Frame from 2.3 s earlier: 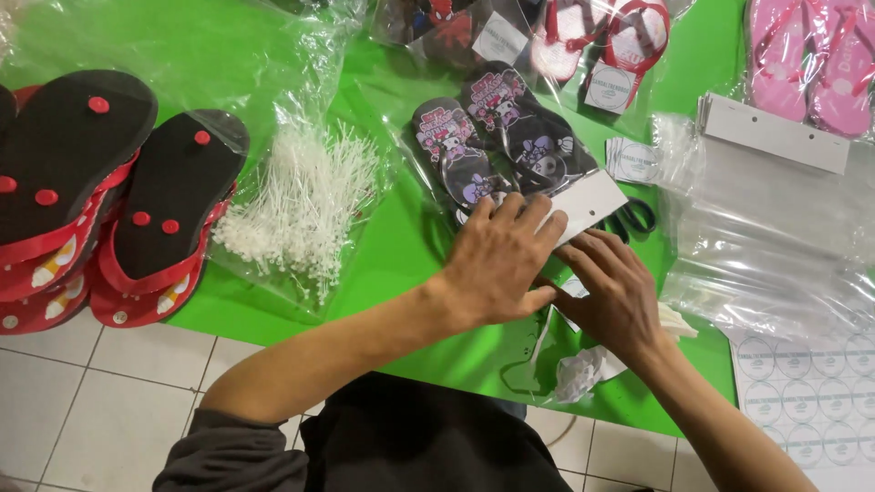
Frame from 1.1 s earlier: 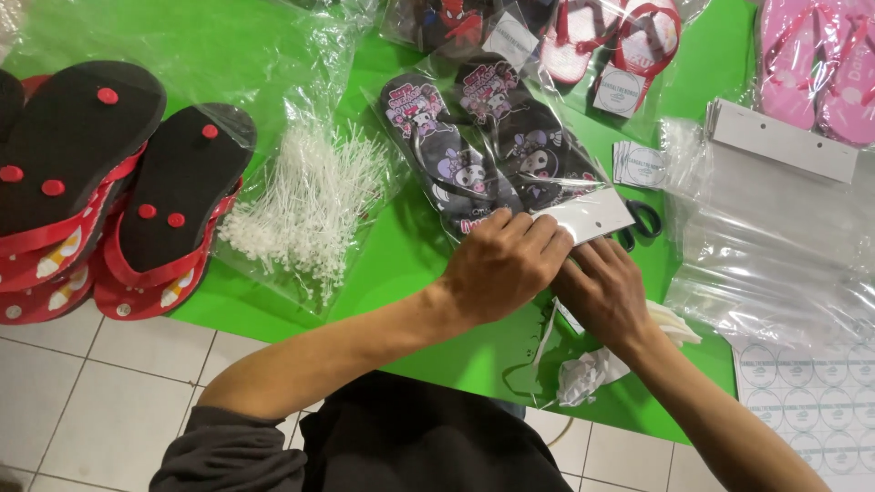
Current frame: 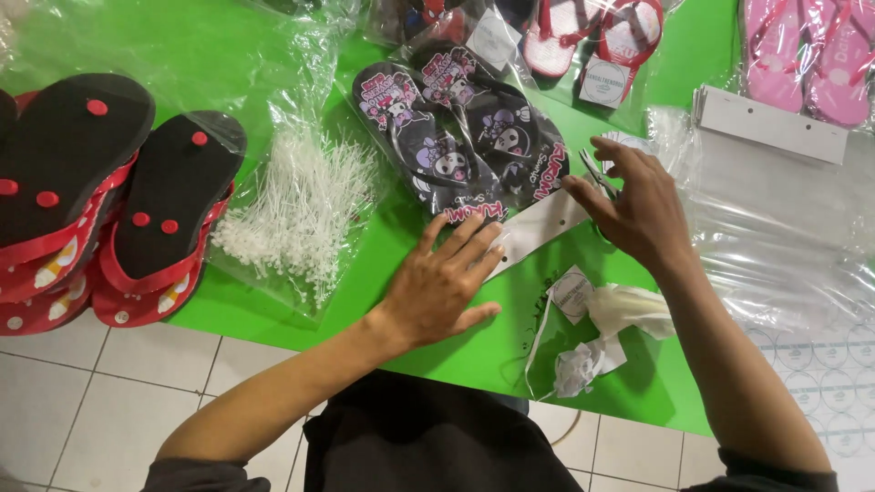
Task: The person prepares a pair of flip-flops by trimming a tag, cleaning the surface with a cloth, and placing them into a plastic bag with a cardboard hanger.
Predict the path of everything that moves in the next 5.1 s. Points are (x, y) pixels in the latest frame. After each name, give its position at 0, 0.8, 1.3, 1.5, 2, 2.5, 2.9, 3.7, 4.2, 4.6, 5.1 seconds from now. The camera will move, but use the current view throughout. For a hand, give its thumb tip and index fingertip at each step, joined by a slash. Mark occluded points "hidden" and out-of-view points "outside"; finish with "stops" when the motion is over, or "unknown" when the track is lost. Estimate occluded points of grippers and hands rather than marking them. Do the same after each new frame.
Kuromi flip-flops in clear bag with cardboard hanger: (465, 148) (501, 128) (454, 186) (449, 191) (474, 176) (471, 151) stops
left hand: (493, 310)/(499, 251) (429, 214)/(397, 164) (404, 196)/(424, 187) (409, 196)/(424, 192) (417, 165)/(444, 159) (388, 232)/(361, 172) (355, 210)/(328, 163) (461, 274)/(465, 226) (462, 280)/(458, 232) (468, 280)/(461, 238) (471, 282)/(462, 237)
right hand: (568, 185)/(593, 145) (592, 194)/(586, 166) (534, 182)/(579, 125) (506, 148)/(546, 95) (532, 109)/(530, 101) (542, 103)/(545, 69) (633, 150)/(635, 129) (619, 144)/(626, 138) (616, 177)/(627, 142) (616, 171)/(624, 137) (618, 169)/(627, 147)

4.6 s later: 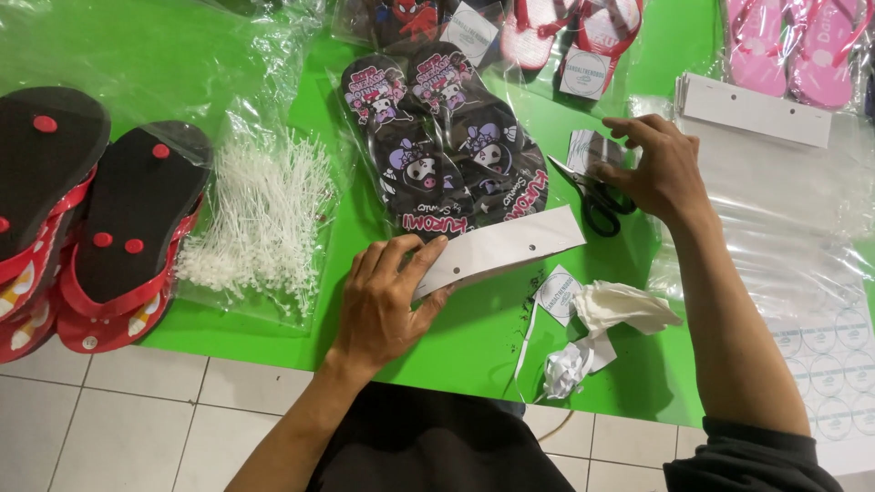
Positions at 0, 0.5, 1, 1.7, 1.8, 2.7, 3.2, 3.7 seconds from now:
Kuromi flip-flops in clear bag with cardboard hanger: (444, 153) (446, 154) (446, 154) (466, 158) (458, 157) (447, 151) (440, 153) (434, 168)
small white label card: (599, 154) (600, 160) (620, 163) (450, 188) (436, 167) (377, 152) stops
left hand: (450, 287)/(440, 243) (452, 289)/(441, 243) (472, 252)/(482, 238) (534, 247)/(536, 239) (541, 252)/(543, 245) (521, 263)/(531, 259) (505, 262)/(507, 255) (438, 320)/(449, 271)
right hand: (599, 165)/(605, 130) (601, 163)/(609, 140) (655, 156)/(653, 142) (514, 256)/(508, 237) (479, 231)/(469, 189) (411, 185)/(396, 147) (473, 255)/(467, 237) (537, 269)/(510, 241)

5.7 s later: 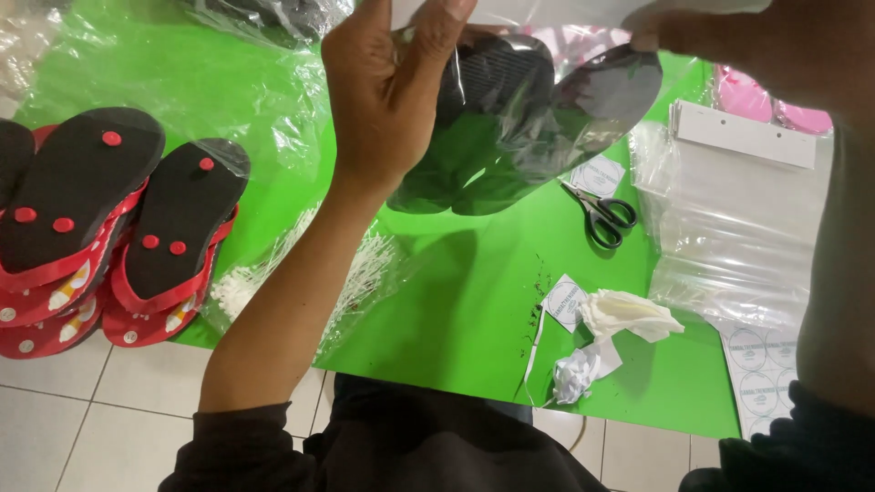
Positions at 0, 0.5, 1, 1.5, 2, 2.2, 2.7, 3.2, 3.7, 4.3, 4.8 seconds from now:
Kuromi flip-flops in clear bag with cardboard hanger: (520, 109) (549, 107) (525, 118) (484, 143) (497, 159) (506, 151) (520, 145) (536, 124) (577, 112) (683, 148) (578, 108)
small white label card: hidden hidden hidden hidden hidden hidden hidden hidden hidden (609, 300) (598, 219)
left hand: (447, 13)/outside (478, 22)/outside (470, 70)/(469, 38) (438, 90)/(438, 36) (471, 82)/outside (462, 65)/outside (481, 67)/outside (488, 60)/(520, 6) (517, 123)/(559, 77) (543, 108)/(533, 53) (483, 74)/(479, 87)

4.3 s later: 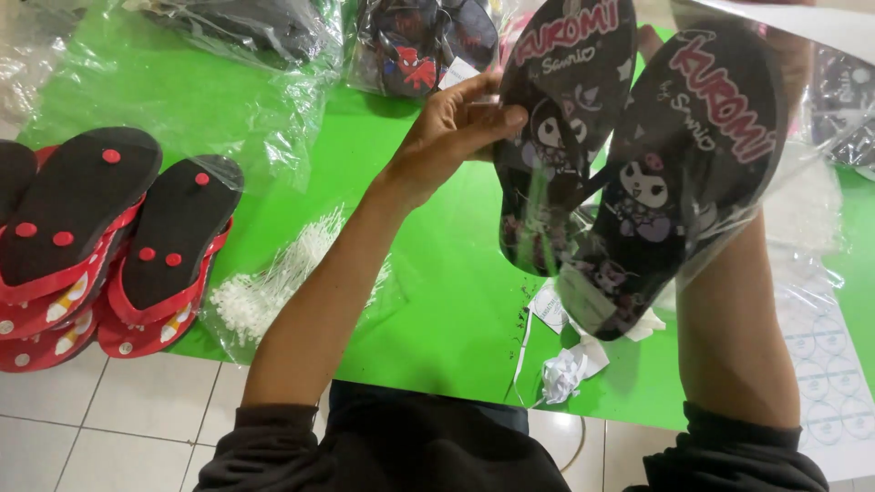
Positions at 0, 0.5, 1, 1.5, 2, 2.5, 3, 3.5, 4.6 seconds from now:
Kuromi flip-flops in clear bag with cardboard hanger: (636, 150) (544, 89) (631, 26) (554, 32) (516, 37) stops
small white label card: (585, 297) (574, 222) (649, 127) (566, 115) (562, 113) stops
left hand: (514, 119)/(507, 71) (460, 90)/(458, 103) (386, 331)/(373, 244) (364, 243)/(352, 190) (369, 238)/(329, 172) (222, 150)/(220, 147) (258, 82)/(271, 2) (267, 73)/outside (281, 442)/(148, 345)
right hand: (729, 69)/(731, 22) (589, 185)/(580, 179) (670, 85)/(668, 65) (570, 82)/(612, 72) (499, 117)/(514, 67) (513, 169)/(513, 117) (649, 268)/(661, 224) (689, 304)/(698, 281) (572, 297)/(562, 275)

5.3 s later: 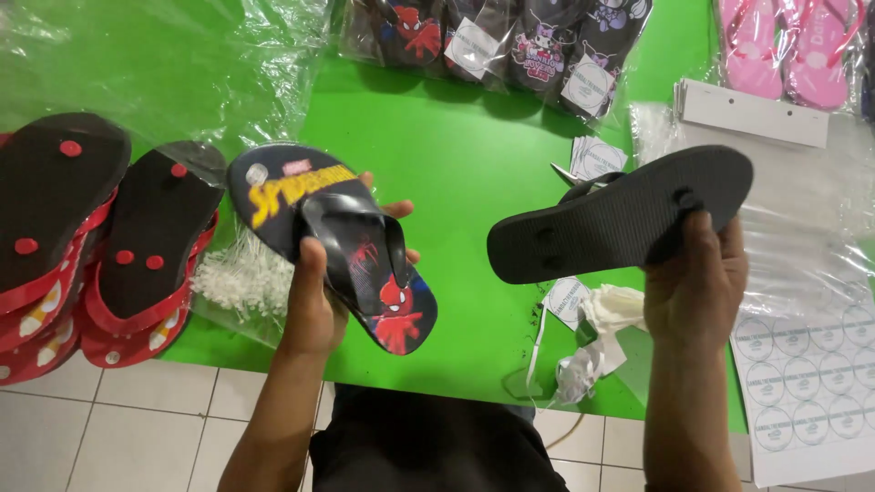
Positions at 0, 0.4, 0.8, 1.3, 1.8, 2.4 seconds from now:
black Spider-Man flip-flop: (339, 243) (381, 248) (398, 237) (460, 287) (485, 302) (484, 306)
black Spider-Man flip-flop: (626, 215) (490, 180) stops
left hand: (312, 248)/(368, 182) (322, 204)/(421, 206) (335, 190)/(445, 214) (423, 264)/(463, 274) (463, 296)/(484, 270) (475, 298)/(484, 287)
right hand: (695, 217)/(692, 192) (511, 216)/(502, 198) (481, 273)/(466, 253) (531, 272)/(513, 235) (524, 274)/(516, 253) (525, 285)/(521, 263)

